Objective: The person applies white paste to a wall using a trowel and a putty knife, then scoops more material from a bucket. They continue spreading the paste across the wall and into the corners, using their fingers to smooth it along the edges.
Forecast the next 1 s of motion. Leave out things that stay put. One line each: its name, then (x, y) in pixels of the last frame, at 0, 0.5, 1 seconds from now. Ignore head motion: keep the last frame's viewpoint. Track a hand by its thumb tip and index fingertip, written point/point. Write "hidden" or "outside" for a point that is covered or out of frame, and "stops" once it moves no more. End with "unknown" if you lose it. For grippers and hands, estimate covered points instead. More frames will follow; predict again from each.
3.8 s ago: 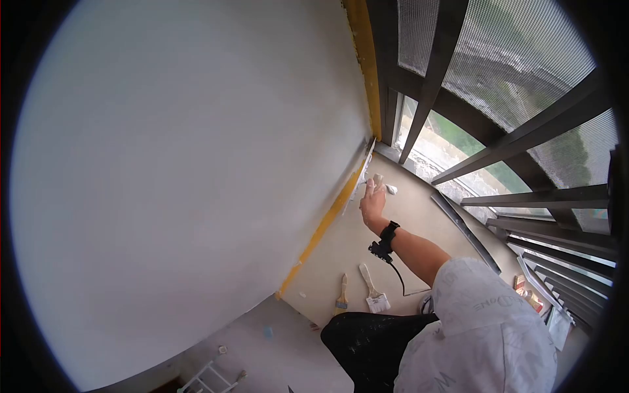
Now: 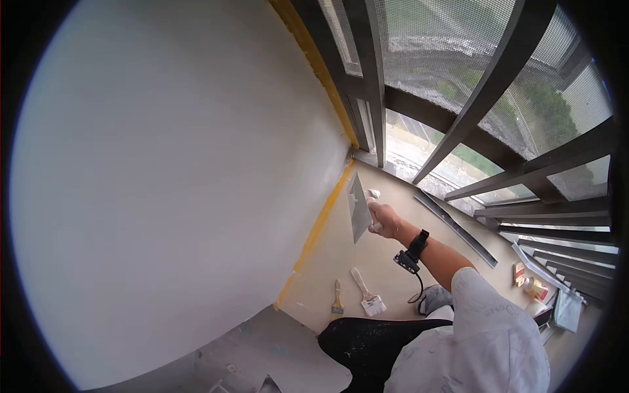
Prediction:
rectangular steel trowel: hidden (354, 160) (352, 184)

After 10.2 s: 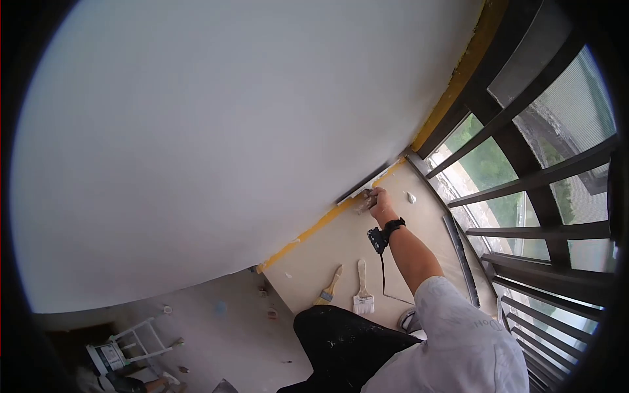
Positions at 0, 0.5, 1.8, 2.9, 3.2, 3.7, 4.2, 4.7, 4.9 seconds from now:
rectangular steel trowel: hidden hidden (338, 194) (331, 221) (325, 212) (276, 282) outside (300, 311) (291, 265)
wide putty knife with black handle: hidden hidden outside outside outside (284, 372) outside outside outside

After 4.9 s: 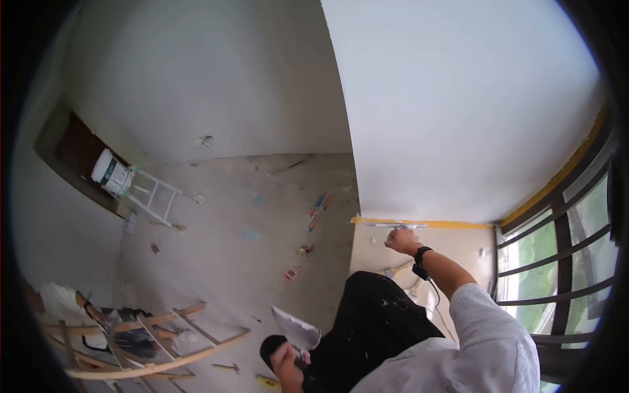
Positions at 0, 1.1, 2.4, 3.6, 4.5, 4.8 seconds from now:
rectangular steel trowel: (401, 226) (424, 245) (526, 190) (437, 294) (451, 299) (441, 303)
wide putty knife with black handle: (298, 331) (367, 289) (357, 290) (451, 280) (458, 275) (442, 271)
left hand: (289, 349)/(300, 347) (369, 318)/(371, 317) (362, 320)/(362, 317) (439, 313)/(444, 296) (441, 301)/(448, 289) (430, 302)/(438, 291)
right hand: (387, 244)/(391, 240) (414, 270)/(420, 251) (527, 202)/(530, 201) (566, 255)/(551, 255) (522, 319)/(527, 298) (561, 264)/(559, 258)

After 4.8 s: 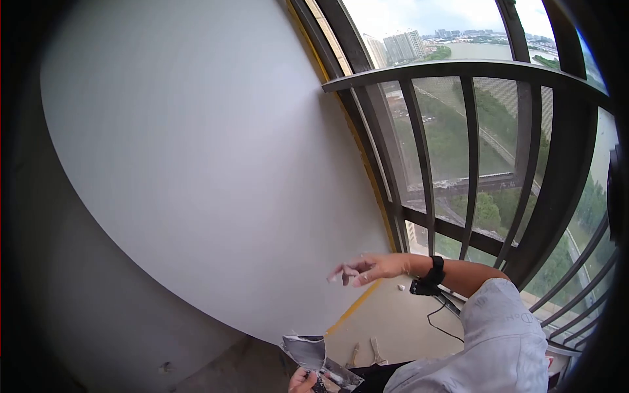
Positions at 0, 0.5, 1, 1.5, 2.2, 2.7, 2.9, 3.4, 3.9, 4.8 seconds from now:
rectangular steel trowel: (329, 367) (318, 381) (324, 378) (331, 379) (334, 372) (335, 376) (331, 384) (334, 380) (335, 376) (320, 337)
wide putty knife with black handle: (307, 354) (295, 373) (302, 371) (308, 372) (315, 366) (314, 373) (310, 379) (314, 377) (316, 373) (336, 338)
left hand: (317, 373)/(319, 363) (307, 391)/(307, 382) (313, 392)/(312, 380) (319, 390)/(318, 381) (325, 384)/(325, 377) (323, 391)/(323, 384) outside/(321, 389) outside/(322, 387) (326, 388)/(323, 383) (331, 352)/(333, 346)
right hand: (354, 285)/(362, 276) (345, 161)/(345, 157) (352, 158)/(349, 149) (369, 202)/(369, 194) (371, 217)/(372, 211) (344, 158)/(343, 154) (346, 171)/(346, 163) (377, 234)/(377, 227) (386, 267)/(385, 264) (351, 305)/(352, 298)

